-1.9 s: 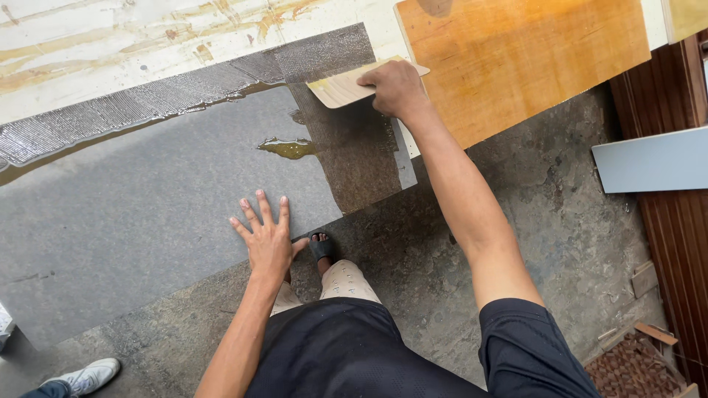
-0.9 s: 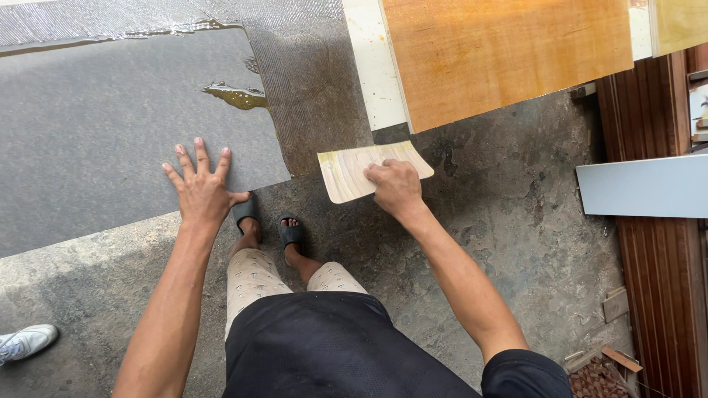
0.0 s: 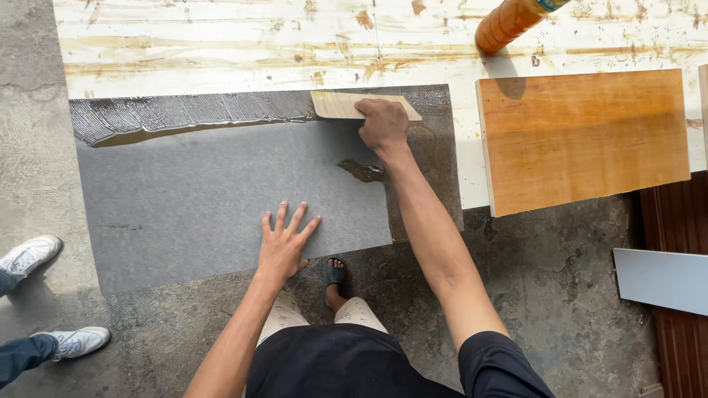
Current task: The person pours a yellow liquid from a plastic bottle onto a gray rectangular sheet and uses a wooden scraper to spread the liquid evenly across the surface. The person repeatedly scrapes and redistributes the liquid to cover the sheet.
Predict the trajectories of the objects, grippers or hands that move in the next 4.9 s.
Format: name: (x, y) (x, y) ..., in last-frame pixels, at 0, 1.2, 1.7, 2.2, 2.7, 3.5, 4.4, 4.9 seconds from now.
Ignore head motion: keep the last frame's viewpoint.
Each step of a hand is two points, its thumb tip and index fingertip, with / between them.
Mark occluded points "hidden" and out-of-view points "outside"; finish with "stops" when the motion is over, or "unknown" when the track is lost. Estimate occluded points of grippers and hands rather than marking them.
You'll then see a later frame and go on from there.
wooden scraper: (360, 105) (367, 135) (388, 230) (383, 273) (297, 116) (303, 96) (328, 233) (320, 302)
left hand: (302, 265)/(318, 218) (310, 265)/(318, 216) (305, 259)/(318, 218) (298, 271)/(299, 213) (249, 270)/(235, 216) (243, 275)/(239, 216) (245, 269)/(239, 215) (237, 281)/(229, 219)
right hand: (375, 115)/(359, 113) (380, 144)/(368, 136) (401, 246)/(389, 239) (402, 290)/(386, 277) (319, 130)/(302, 120) (332, 104)/(311, 95) (345, 249)/(332, 238) (337, 309)/(325, 300)

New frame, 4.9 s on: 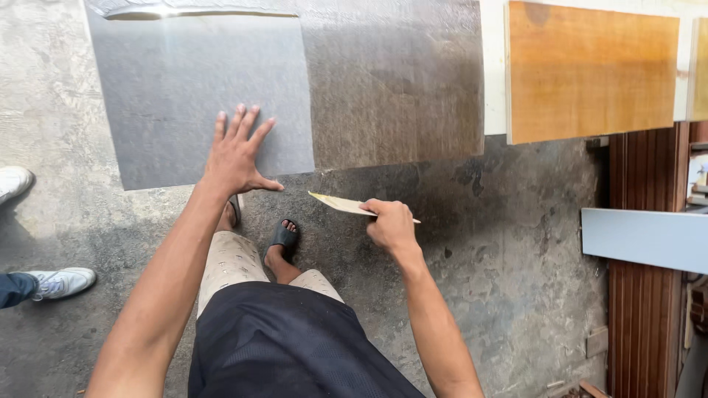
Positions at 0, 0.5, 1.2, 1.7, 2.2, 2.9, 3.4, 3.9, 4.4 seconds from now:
wooden scraper: (356, 207) (277, 9) outside (293, 51) (315, 163) (230, 42) (209, 23) outside (240, 90)
left hand: (274, 183)/(267, 114) (218, 184)/(216, 117) (218, 180)/(217, 116) (222, 180)/(217, 116) (222, 180)/(216, 116) (181, 189)/(158, 115) (169, 183)/(163, 123) stops
right hand: (373, 213)/(360, 205) (302, 27)/(282, 14) outside (320, 70)/(303, 60) (327, 181)/(318, 169) (259, 69)/(238, 55) (233, 34)/(214, 19) outside (263, 105)/(251, 96)

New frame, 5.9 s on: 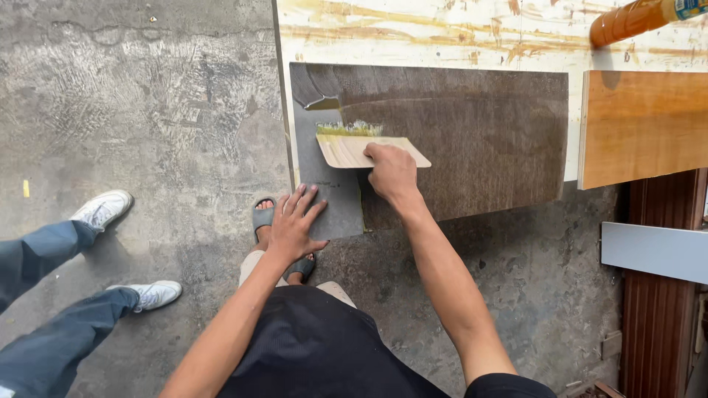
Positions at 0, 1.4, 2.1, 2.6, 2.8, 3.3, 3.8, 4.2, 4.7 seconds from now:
wooden scraper: (365, 151) (381, 229) (392, 209) (353, 175) (420, 193) (448, 161) (415, 137) (367, 111) (307, 104)
left hand: (324, 249)/(325, 209) (328, 239)/(313, 217) (323, 239)/(306, 215) (285, 211)/(286, 201) (318, 221)/(304, 207) (440, 204)/(442, 204) (404, 193)/(398, 193) (306, 215)/(292, 210) (308, 214)/(297, 207)
right hand: (383, 161)/(370, 153) (394, 241)/(385, 237) (396, 229)/(396, 205) (347, 205)/(362, 167) (425, 203)/(463, 151) (461, 156)/(475, 111) (414, 145)/(418, 115) (373, 121)/(364, 82) (314, 121)/(294, 79)

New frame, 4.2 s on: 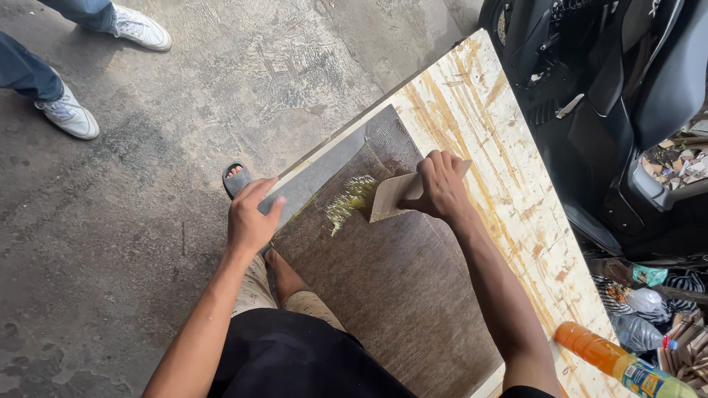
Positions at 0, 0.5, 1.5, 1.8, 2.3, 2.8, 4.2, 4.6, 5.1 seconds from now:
wooden scraper: (405, 191) (380, 136) (341, 121) (360, 157) (302, 139) (314, 183) (295, 214) (230, 181) (390, 219)
gray rectangular sheet: (387, 265) (387, 265) (387, 265) (387, 265) (396, 268) (396, 266) (403, 268) (397, 269) (391, 263)
left hand: (282, 195)/(277, 180) (281, 199)/(282, 184) (276, 199)/(263, 191) (250, 200)/(247, 199) (249, 220)/(244, 211) (242, 231)/(234, 218) (263, 265)/(264, 253) (270, 270)/(270, 256) (240, 238)/(232, 232)
right hand: (400, 202)/(426, 173) (370, 151)/(393, 113) (330, 137)/(359, 107) (347, 161)/(383, 135) (302, 158)/(323, 125) (313, 191)/(327, 159) (291, 222)/(301, 191) (229, 196)/(251, 170) (397, 206)/(416, 215)

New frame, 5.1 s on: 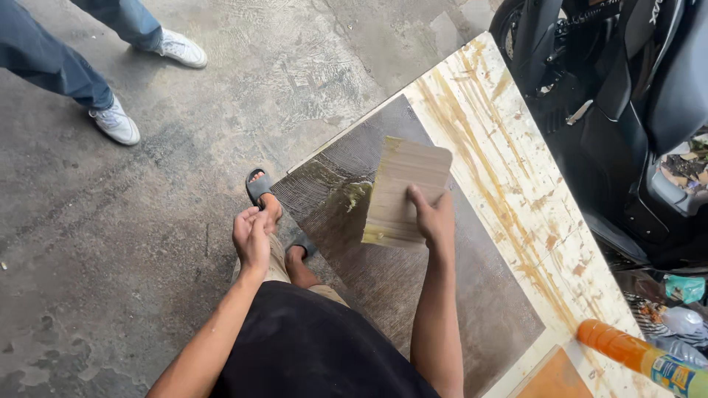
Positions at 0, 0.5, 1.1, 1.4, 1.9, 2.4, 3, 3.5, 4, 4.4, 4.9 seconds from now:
wooden scraper: (406, 191) (380, 208) (352, 221) (359, 255) (394, 238) (364, 241) (465, 226) (455, 182) (449, 182) (405, 224) (325, 295)
gray rectangular sheet: (407, 249) (424, 252) stops
left hand: (268, 214)/(260, 210) (286, 173)/(284, 168) (273, 187)/(278, 173) (275, 188)/(280, 175) (328, 242)/(328, 258) (334, 250)/(311, 249) (317, 230)/(332, 200) (296, 230)/(307, 163) (300, 228)/(309, 166) stops
right hand: (412, 177)/(430, 189) (393, 211)/(399, 225) (347, 225)/(363, 251) (360, 257)/(401, 284) (338, 261)/(376, 269) (313, 269)/(337, 260) (449, 254)/(465, 232) (457, 207)/(457, 183) (459, 212)/(453, 185) (411, 252)/(409, 227) (332, 324)/(334, 297)

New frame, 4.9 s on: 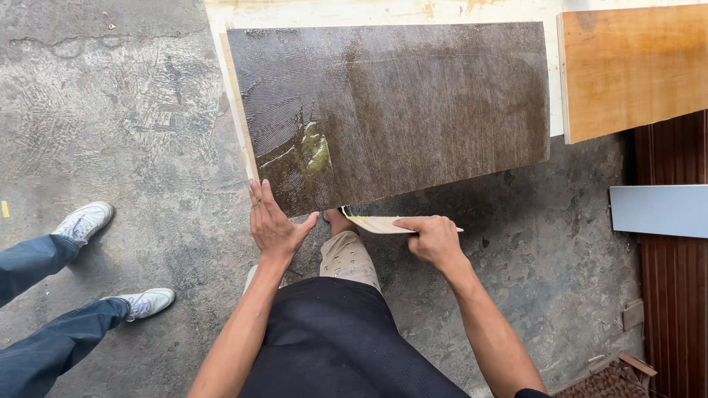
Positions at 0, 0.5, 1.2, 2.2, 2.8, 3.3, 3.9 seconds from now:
wooden scraper: (387, 224) (283, 35) (285, 52) (277, 27) (273, 22) (273, 23) (259, 30)
left hand: (316, 213)/(263, 180) (311, 227)/(257, 183) (294, 217)/(249, 182) (285, 222)/(261, 206) (250, 155)/(245, 148) (247, 144)/(241, 143) (237, 155)/(221, 160)
right hand: (414, 231)/(393, 218) (318, 46)/(289, 29) (315, 46)/(292, 38) (306, 32)/(278, 25) (303, 32)/(274, 24) (303, 31)/(272, 24) (294, 38)/(264, 29)

